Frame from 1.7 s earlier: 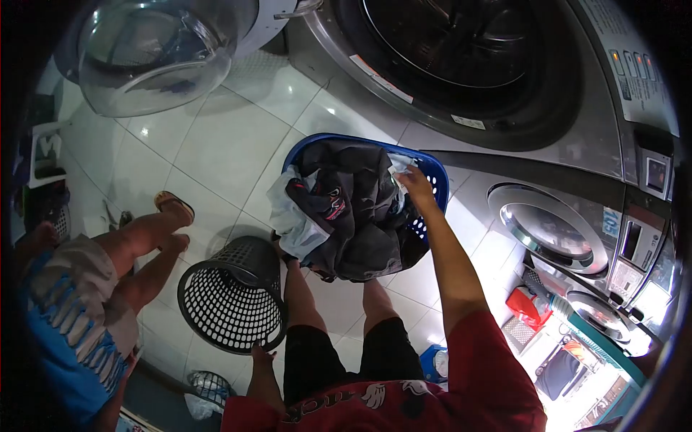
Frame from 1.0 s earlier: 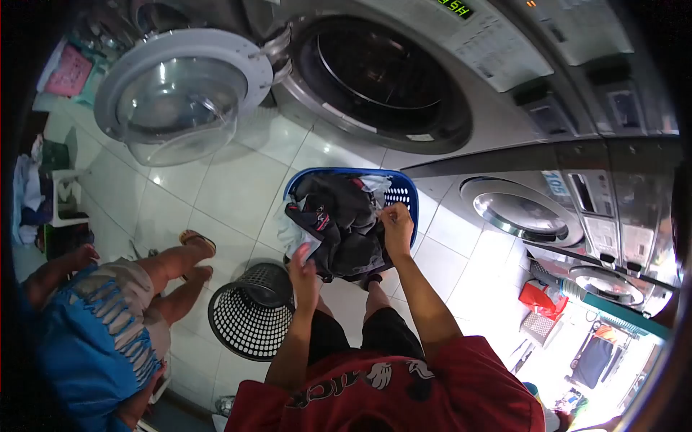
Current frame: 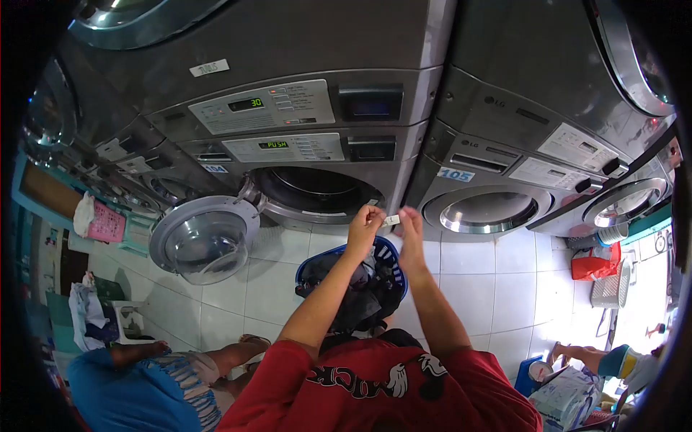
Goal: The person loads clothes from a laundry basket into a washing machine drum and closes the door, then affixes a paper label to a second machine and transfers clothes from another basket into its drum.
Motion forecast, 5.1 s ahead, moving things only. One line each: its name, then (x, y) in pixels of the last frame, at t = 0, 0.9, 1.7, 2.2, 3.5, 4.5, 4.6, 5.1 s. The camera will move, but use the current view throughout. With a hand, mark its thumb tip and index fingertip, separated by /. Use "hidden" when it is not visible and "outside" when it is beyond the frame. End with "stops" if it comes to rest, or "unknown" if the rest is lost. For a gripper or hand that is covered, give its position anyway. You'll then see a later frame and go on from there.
blue laundry basket: (355, 283) (355, 283) (355, 283) (355, 283) (342, 283) (309, 251) stops
white paper label: (391, 219) (386, 194) (395, 181) (397, 180) (449, 160) hidden hidden hidden
dark gray and patterned clothes bundle: (355, 297) (355, 297) (355, 297) (355, 297) (343, 290) (324, 250) (321, 252) (327, 256)
left hand: (381, 215)/(379, 215) (371, 200)/(365, 192) (381, 185)/(384, 178) (383, 185)/(385, 178) (284, 281)/(293, 279) (287, 270)/(272, 262) (282, 270)/(269, 264) (278, 265)/(277, 272)
right hand: (400, 215)/(403, 210) (397, 186)/(400, 183) (392, 171)/(397, 167) (396, 168)/(407, 166) (384, 293)/(390, 292) (309, 260)/(328, 246) (304, 246)/(322, 227) (309, 279)/(305, 264)

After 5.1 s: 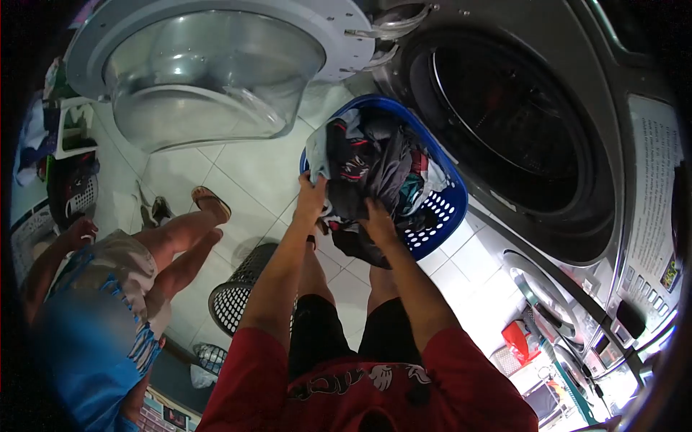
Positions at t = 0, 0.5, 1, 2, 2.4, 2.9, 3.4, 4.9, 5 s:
dark gray and patterned clothes bundle: (378, 171) (399, 207) (454, 113) hidden hidden hidden hidden hidden hidden
maroon garment: hidden hidden (398, 193) (392, 184) (384, 184) (394, 177) (381, 169) hidden hidden
silvery gray clothes: hidden hidden (337, 156) (338, 153) (337, 154) (351, 150) (352, 149) (443, 158) (450, 142)
left hand: (325, 176)/(310, 175) (329, 184)/(312, 170) (317, 184)/(302, 165) (327, 168)/(297, 160) (330, 177)/(297, 160) (331, 173)/(299, 161) (329, 172)/(298, 161) (326, 167)/(304, 160) (327, 166)/(303, 159)
right hand: (358, 224)/(366, 198) (444, 256)/(451, 232) (524, 115)/(543, 106) (517, 103)/(523, 97) (379, 153)/(381, 132) (536, 127)/(539, 120) (393, 175)/(399, 157) (499, 165)/(504, 160) (536, 146)/(540, 143)

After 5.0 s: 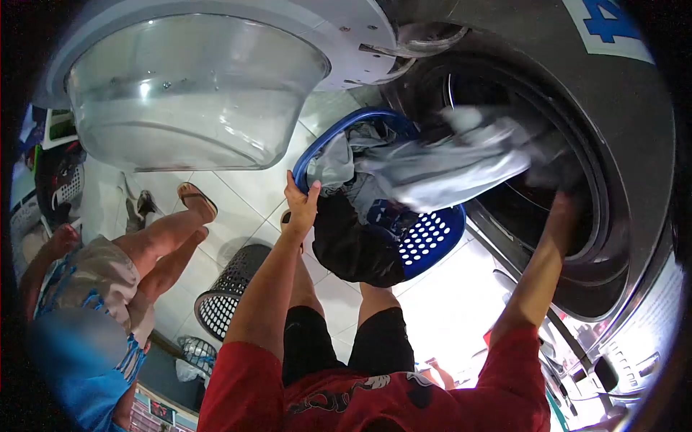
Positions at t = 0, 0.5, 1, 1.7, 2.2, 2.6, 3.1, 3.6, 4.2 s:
large black garment: (355, 244) (347, 242) (361, 218) (463, 159) (446, 160) (446, 159) (443, 127) (423, 124) (424, 114)
purple and white garment: hidden hidden hidden hidden (379, 209) (373, 209) (454, 194) (437, 198) (407, 180)
right hand: (546, 181)/(550, 176) (369, 239)/(389, 208) (400, 209)/(405, 198) (551, 150)/(553, 143) (394, 211)/(412, 200) (398, 167)/(390, 162) (559, 142)/(552, 132) (505, 157)/(503, 152) (363, 136)/(374, 134)

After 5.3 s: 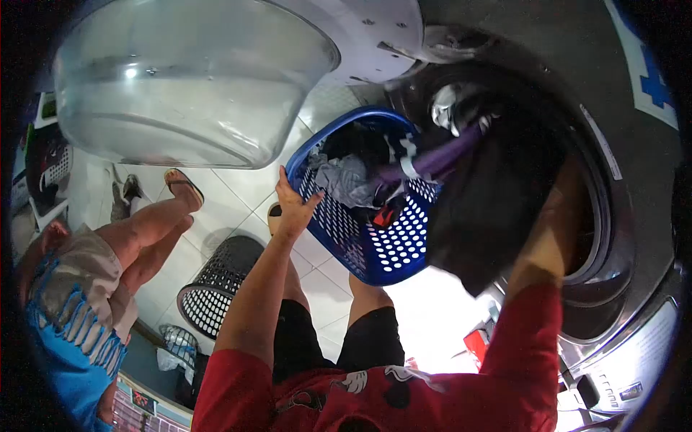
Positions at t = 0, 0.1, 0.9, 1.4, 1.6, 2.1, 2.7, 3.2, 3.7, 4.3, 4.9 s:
blue laundry basket: (365, 195) (371, 195) (372, 193) (371, 188) (374, 190) (377, 191) (370, 190) (374, 185) (372, 182) stops
large black garment: (492, 200) (459, 157) hidden hidden hidden hidden hidden hidden hidden hidden hidden
purple and white garment: (427, 162) (388, 160) (478, 144) (475, 110) hidden hidden hidden hidden hidden hidden hidden
light gray, black and orange clothes bundle: (355, 184) (356, 182) (361, 178) (363, 172) (364, 174) (367, 175) (362, 173) (356, 174) (353, 175) (348, 180) (345, 184)
left hand: (320, 194)/(279, 169) (319, 195)/(280, 169) (318, 194)/(279, 169) (319, 195)/(281, 169) (317, 191)/(283, 170) (307, 158)/(306, 146) (305, 158)/(302, 149) stops
right hand: (527, 124)/(542, 123) (517, 125)/(543, 127) (532, 118)/(542, 118) (522, 111)/(529, 108) (522, 125)/(529, 115) (471, 136)/(473, 134) (454, 130)/(457, 123) (372, 178)/(387, 164) (367, 172)/(385, 153) (364, 176)/(377, 159) (359, 175)/(369, 164)

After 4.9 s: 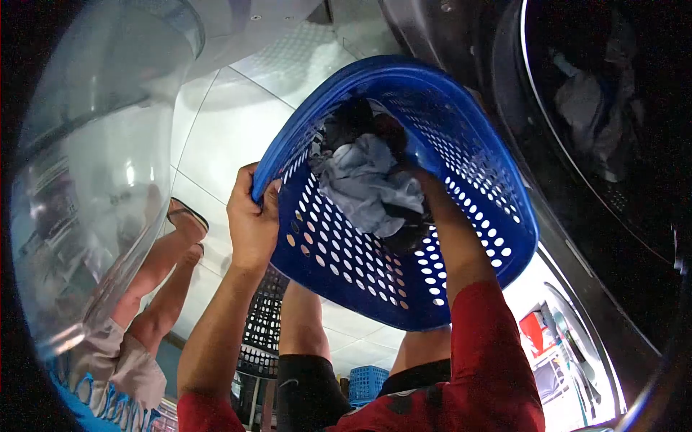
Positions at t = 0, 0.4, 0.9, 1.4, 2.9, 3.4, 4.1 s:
blue laundry basket: (396, 195) (415, 219) (416, 219) (401, 219) (418, 218) (408, 206) (410, 315)
light gray, black and orange clothes bundle: (368, 186) (436, 250) hidden hidden hidden hidden hidden
left hand: (272, 181)/(268, 172) (265, 184)/(262, 170) (265, 183)/(260, 172) (260, 182)/(254, 169) (271, 179)/(254, 159) unknown
right hand: (384, 172)/(398, 151) (502, 270)/(491, 245) unknown

